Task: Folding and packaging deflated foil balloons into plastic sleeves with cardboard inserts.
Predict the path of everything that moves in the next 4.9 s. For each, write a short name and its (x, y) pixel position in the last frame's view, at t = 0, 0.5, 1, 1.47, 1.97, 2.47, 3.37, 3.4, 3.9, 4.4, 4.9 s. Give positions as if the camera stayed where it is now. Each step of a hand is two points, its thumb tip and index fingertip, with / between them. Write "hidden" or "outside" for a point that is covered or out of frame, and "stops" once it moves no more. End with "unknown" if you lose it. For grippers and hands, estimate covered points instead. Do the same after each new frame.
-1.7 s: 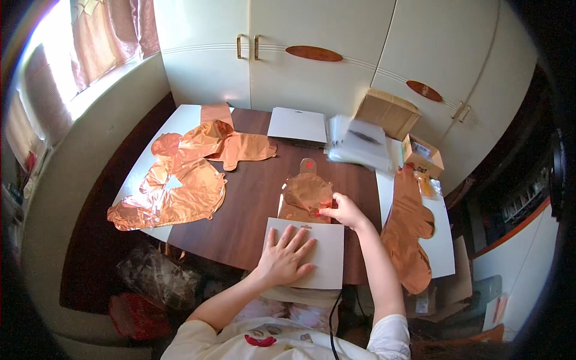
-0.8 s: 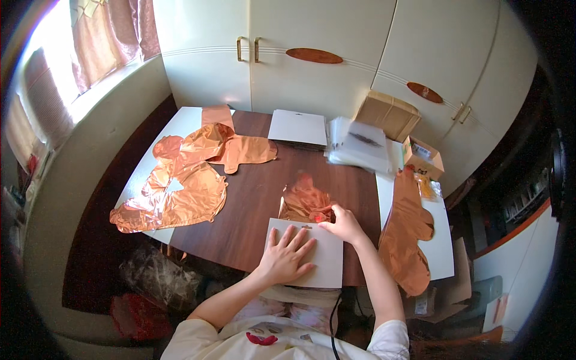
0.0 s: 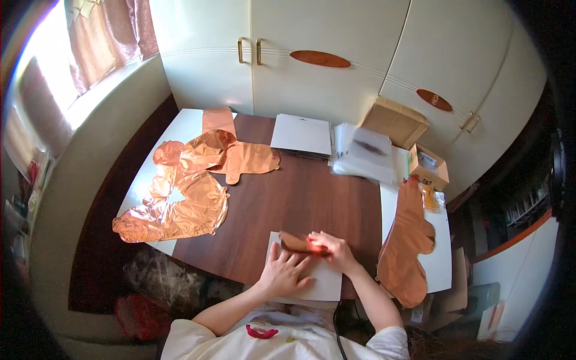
copper foil balloon: (301, 244) (305, 245) (307, 218) (299, 257) (301, 261) (302, 264) (297, 261) (297, 261) (299, 266) stops
right hand: (315, 250)/(313, 241) (319, 248)/(318, 240) (321, 237)/(323, 226) (318, 260)/(316, 253) (319, 262)/(314, 259) (314, 276)/(313, 264) (306, 270)/(312, 245) (305, 270)/(312, 245) (305, 271)/(315, 247) (303, 279)/(312, 261) (304, 279)/(308, 268)

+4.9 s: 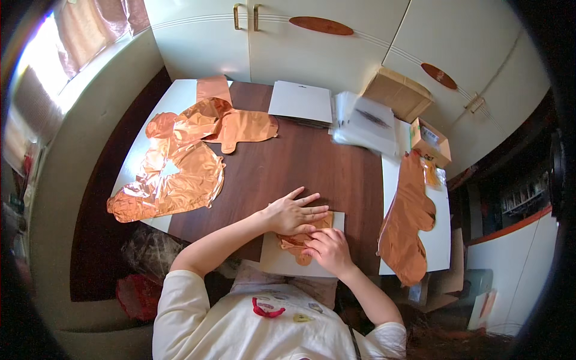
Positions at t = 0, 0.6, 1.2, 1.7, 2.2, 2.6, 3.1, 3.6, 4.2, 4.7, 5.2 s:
copper foil balloon: (299, 239) (300, 239) (298, 238) (301, 236) (308, 233) (307, 233) (307, 234) (307, 235) (307, 236) (308, 239) (308, 243)
white cardboard insert: (301, 246) (301, 246) (301, 246) (301, 246) (301, 246) (301, 246) (301, 246) (301, 246) (319, 253) (387, 244) (375, 210)
right hand: (304, 253)/(308, 242) (311, 240)/(316, 241) (307, 236)/(311, 236) (307, 244)/(308, 241) (296, 276)/(305, 249) (297, 273)/(310, 250) (313, 243)/(326, 215) (307, 268)/(317, 242) (328, 283)/(326, 277) (406, 255)/(411, 251) (329, 271)/(326, 264)

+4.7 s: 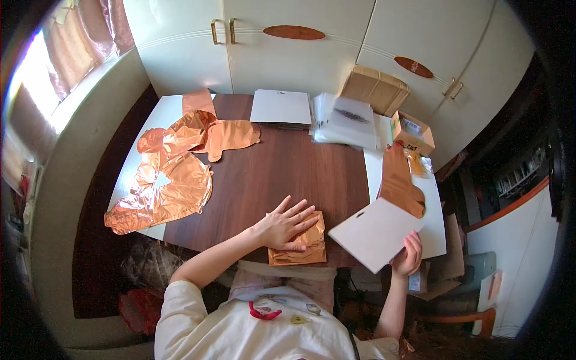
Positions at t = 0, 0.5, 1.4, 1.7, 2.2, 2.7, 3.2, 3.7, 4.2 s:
copper foil balloon: (297, 237) (298, 240) (293, 231) (292, 232) (291, 230) (284, 241) (249, 222) (267, 241) (277, 250)
white cardboard insert: (376, 234) (360, 203) (360, 203) (360, 203) (360, 203) (360, 203) (304, 233) (275, 240) (278, 239)
right hand: (398, 243)/(402, 238) (322, 266)/(318, 259) (311, 221)/(313, 202) (309, 222)/(311, 202) (308, 223)/(310, 201) (313, 231)/(320, 207) (325, 237)/(324, 217) (311, 242)/(310, 226) (311, 244)/(277, 218)

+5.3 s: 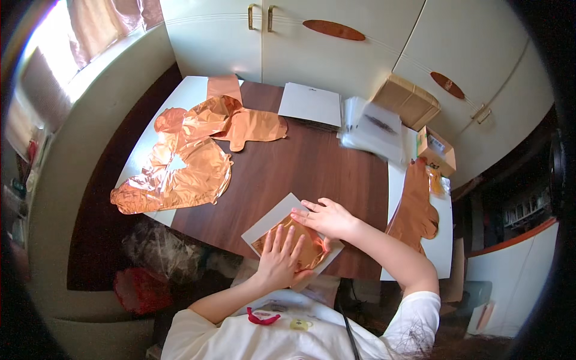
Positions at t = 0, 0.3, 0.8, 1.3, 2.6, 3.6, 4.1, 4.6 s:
copper foil balloon: (292, 246) (293, 247) (283, 250) (275, 251) (251, 235) (274, 247) stops
white cardboard insert: (292, 242) (293, 242) (285, 245) (279, 247) (252, 230) (275, 243) (278, 241) (282, 243)
clear plastic sleeve: hidden hidden hidden hidden (334, 194) (310, 204) (294, 220) (292, 226)
left hand: (310, 272)/(303, 237) (305, 277)/(295, 239) (265, 270)/(271, 266) (265, 268)/(270, 263) (245, 254)/(250, 253) (269, 263)/(277, 265) (275, 264)/(282, 266) (267, 270)/(270, 271)

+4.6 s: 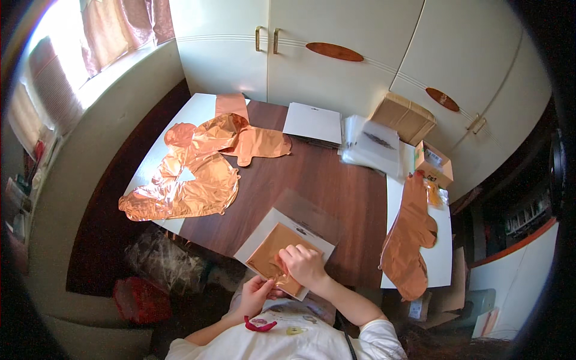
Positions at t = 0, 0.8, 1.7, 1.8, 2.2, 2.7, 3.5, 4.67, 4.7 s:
copper foil balloon: (281, 258) (289, 250) (292, 241) (293, 240) (293, 241) (298, 236) (298, 228) (293, 234) (294, 235)
white cardboard insert: (285, 253) (288, 247) (291, 237) (292, 237) (290, 238) (297, 234) (296, 230) (289, 232) (290, 233)
left hand: (271, 280)/(273, 281) (279, 281)/(284, 283) (269, 277)/(285, 275) (269, 276)/(285, 275) (270, 276)/(283, 275) (273, 256)/(283, 245) (273, 235)/(282, 222) (259, 250)/(270, 236) (261, 250)/(271, 237)
right hand: (286, 258)/(287, 257) (282, 271)/(284, 267) (289, 272)/(288, 264) (289, 273)/(289, 261) (299, 275)/(300, 260) (315, 265)/(313, 258) (397, 194)/(396, 189) (337, 155)/(338, 154) (337, 157)/(338, 156)

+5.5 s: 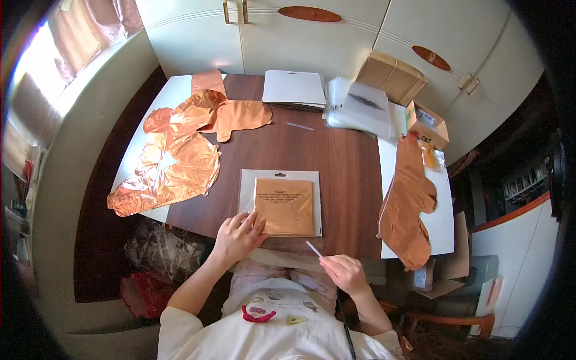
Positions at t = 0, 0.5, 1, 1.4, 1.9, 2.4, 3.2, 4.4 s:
translucent plastic straw: (315, 250) (316, 236) (317, 232) (318, 211) (322, 215) stops
left hand: (264, 235)/(262, 219) (264, 234)/(262, 218) (263, 235)/(263, 220) (262, 232)/(264, 215) (276, 277)/(274, 267) (278, 271)/(277, 260) (278, 271)/(276, 261) (249, 246)/(250, 254)
right hand: (323, 265)/(323, 260) (309, 257)/(315, 252) (315, 255)/(311, 231) (314, 233)/(313, 228) (299, 260)/(299, 254) (296, 259)/(298, 254) (294, 256)/(297, 248) (302, 270)/(298, 271)

